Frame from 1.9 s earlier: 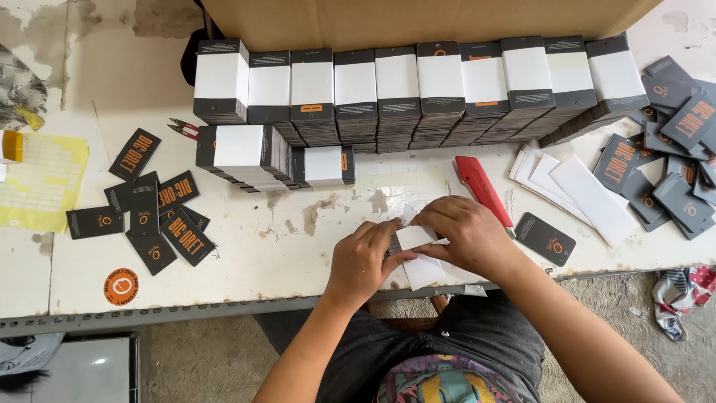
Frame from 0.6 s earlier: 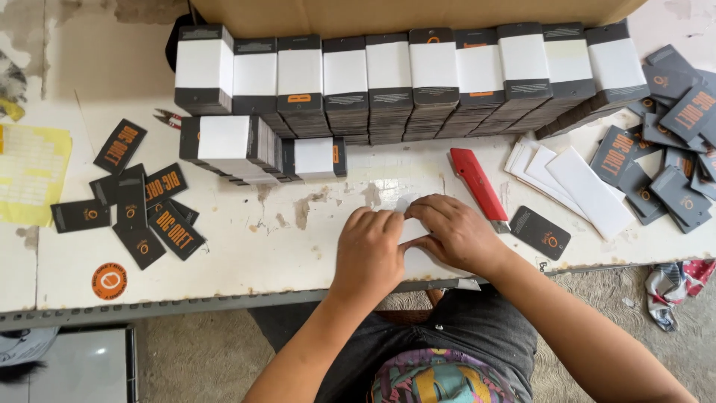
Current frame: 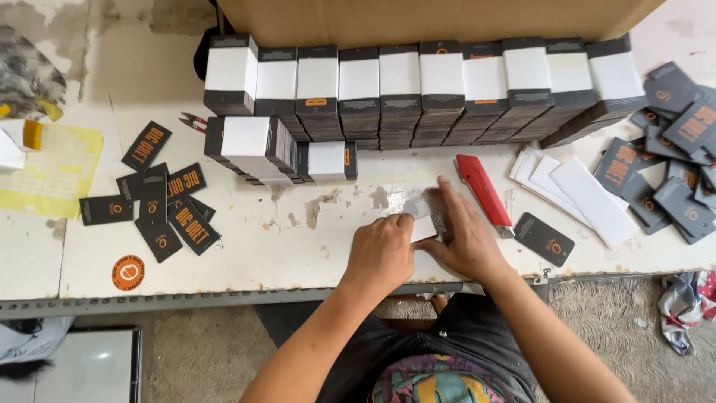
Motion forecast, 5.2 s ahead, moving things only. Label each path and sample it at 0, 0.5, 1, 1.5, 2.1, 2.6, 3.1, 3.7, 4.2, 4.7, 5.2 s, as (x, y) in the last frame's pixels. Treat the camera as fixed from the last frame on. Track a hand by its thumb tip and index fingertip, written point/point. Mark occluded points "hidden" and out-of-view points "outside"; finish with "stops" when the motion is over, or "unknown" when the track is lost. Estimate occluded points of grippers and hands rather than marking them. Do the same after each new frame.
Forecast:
stack of black tags with white paper band: (423, 228) (420, 238) (420, 262) (416, 293) (426, 335) (411, 340) (434, 265) (413, 240) (429, 239) stops
left hand: (409, 245)/(404, 230) (426, 255)/(413, 238) (418, 273)/(429, 250) (403, 298)/(422, 284) (434, 330)/(447, 314) (446, 331)/(454, 303) (414, 282)/(420, 250) (421, 248)/(415, 211) (419, 249)/(426, 226) (422, 258)/(436, 244) (428, 256)/(431, 224)
right hand: (411, 246)/(443, 175) (445, 258)/(453, 232) (449, 254)/(456, 254) (437, 294)/(444, 287) (442, 338)/(398, 290) (426, 355)/(389, 308) (445, 287)/(428, 237) (421, 258)/(414, 211) (425, 276)/(432, 206) (446, 259)/(446, 218) (445, 258)/(446, 222)

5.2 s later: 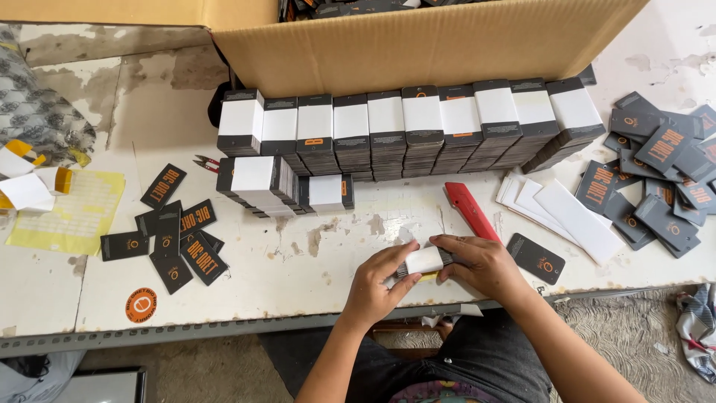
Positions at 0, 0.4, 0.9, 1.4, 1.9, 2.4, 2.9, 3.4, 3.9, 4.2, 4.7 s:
stack of black tags with white paper band: (424, 261) (425, 259) (418, 264) (422, 262) (421, 261) (416, 247) (415, 252) (423, 262) (422, 261) (420, 260) (415, 265)
left hand: (420, 274)/(420, 244) (417, 272)/(426, 253) (420, 277)/(417, 245) (421, 272)/(419, 247) (418, 270)/(418, 248) (413, 250)/(407, 232) (410, 252)/(409, 234) (418, 261)/(421, 246) (417, 263)/(423, 248) (413, 265)/(423, 253) (425, 276)/(422, 261)
right hand: (438, 276)/(437, 242) (439, 281)/(435, 236) (417, 292)/(422, 238) (423, 273)/(424, 244) (419, 272)/(422, 246) (428, 290)/(431, 257) (429, 270)/(432, 270) (433, 281)/(437, 282) (427, 274)/(432, 271) (423, 269)/(433, 269) (423, 265)/(435, 268)

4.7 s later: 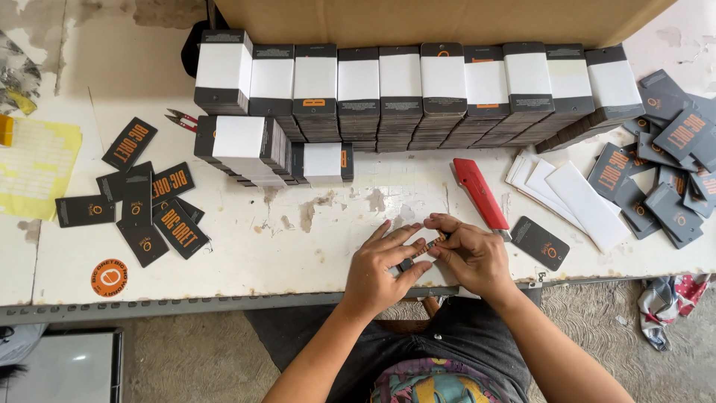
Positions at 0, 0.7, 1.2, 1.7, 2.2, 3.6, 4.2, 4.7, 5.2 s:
left hand: (430, 261)/(427, 245) (427, 255)/(424, 235) (434, 262)/(417, 231) (419, 248)/(420, 232) (437, 255)/(423, 237) (427, 248)/(428, 240) stops
right hand: (428, 249)/(439, 252) (427, 242)/(425, 235) (431, 243)/(427, 235) (428, 241)/(426, 234) (428, 238)/(427, 237) (447, 175)/(446, 171) (445, 174)/(444, 172) (449, 174)/(443, 179) (458, 171)/(453, 183)

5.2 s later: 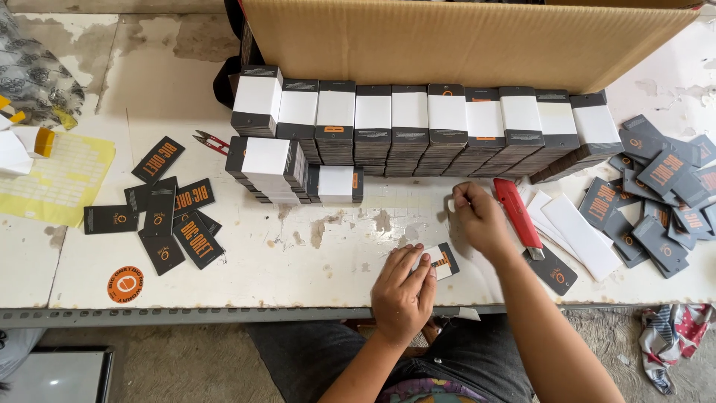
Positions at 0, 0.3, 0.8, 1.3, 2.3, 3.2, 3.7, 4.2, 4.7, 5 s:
right hand: (459, 197)/(455, 207) (454, 268)/(467, 262) (440, 278)/(451, 275) (434, 268)/(446, 270) (432, 266)/(442, 266) (433, 271)/(442, 271) (432, 269)/(441, 269) (431, 269)/(440, 267) (431, 261)/(443, 253) (447, 247)/(441, 247)

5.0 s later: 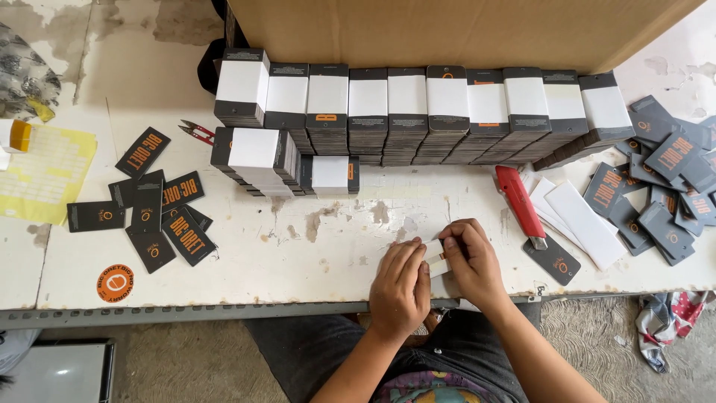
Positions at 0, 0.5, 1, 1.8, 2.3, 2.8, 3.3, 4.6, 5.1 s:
left hand: (424, 264)/(426, 247) (426, 268)/(427, 246) (419, 270)/(426, 247) (431, 274)/(425, 278) (434, 269)/(427, 272) (436, 279)/(423, 264) (437, 280)/(424, 263) (434, 287)/(417, 270) (411, 272)/(403, 250)
right hand: (448, 239)/(441, 239) (442, 247)/(435, 236) (437, 246)/(438, 210) (452, 250)/(438, 218) (450, 258)/(432, 226) (437, 260)/(431, 225) (443, 250)/(425, 230) (436, 191)/(431, 190) (437, 193)/(433, 195)

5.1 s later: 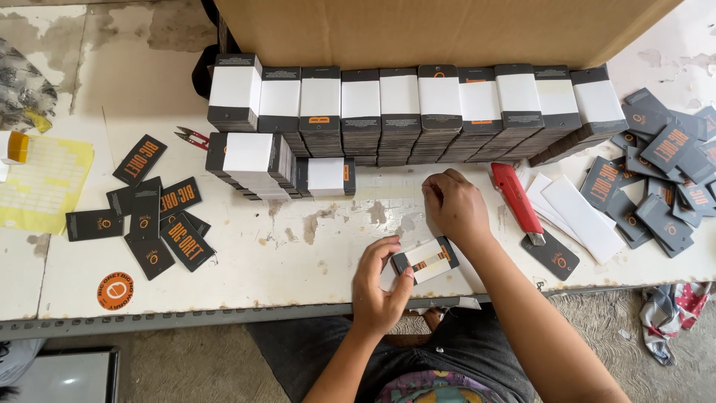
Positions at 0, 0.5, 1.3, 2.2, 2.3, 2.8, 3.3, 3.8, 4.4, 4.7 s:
left hand: (407, 270)/(399, 248) (398, 265)/(399, 256) (402, 266)/(400, 257) (401, 267)/(399, 258) (401, 267)/(399, 258) (401, 269)/(400, 260) (402, 268)/(400, 261) (405, 272)/(402, 260) (426, 281)/(408, 252) (426, 280)/(407, 252)
right hand: (432, 191)/(428, 192) (434, 192)/(427, 188) (427, 183)/(432, 191) (430, 185)/(429, 184) (431, 184)/(429, 184) (428, 182)/(431, 185) (433, 187)/(428, 187) (433, 190)/(428, 194) (434, 252)/(436, 254) (428, 263)/(429, 259)

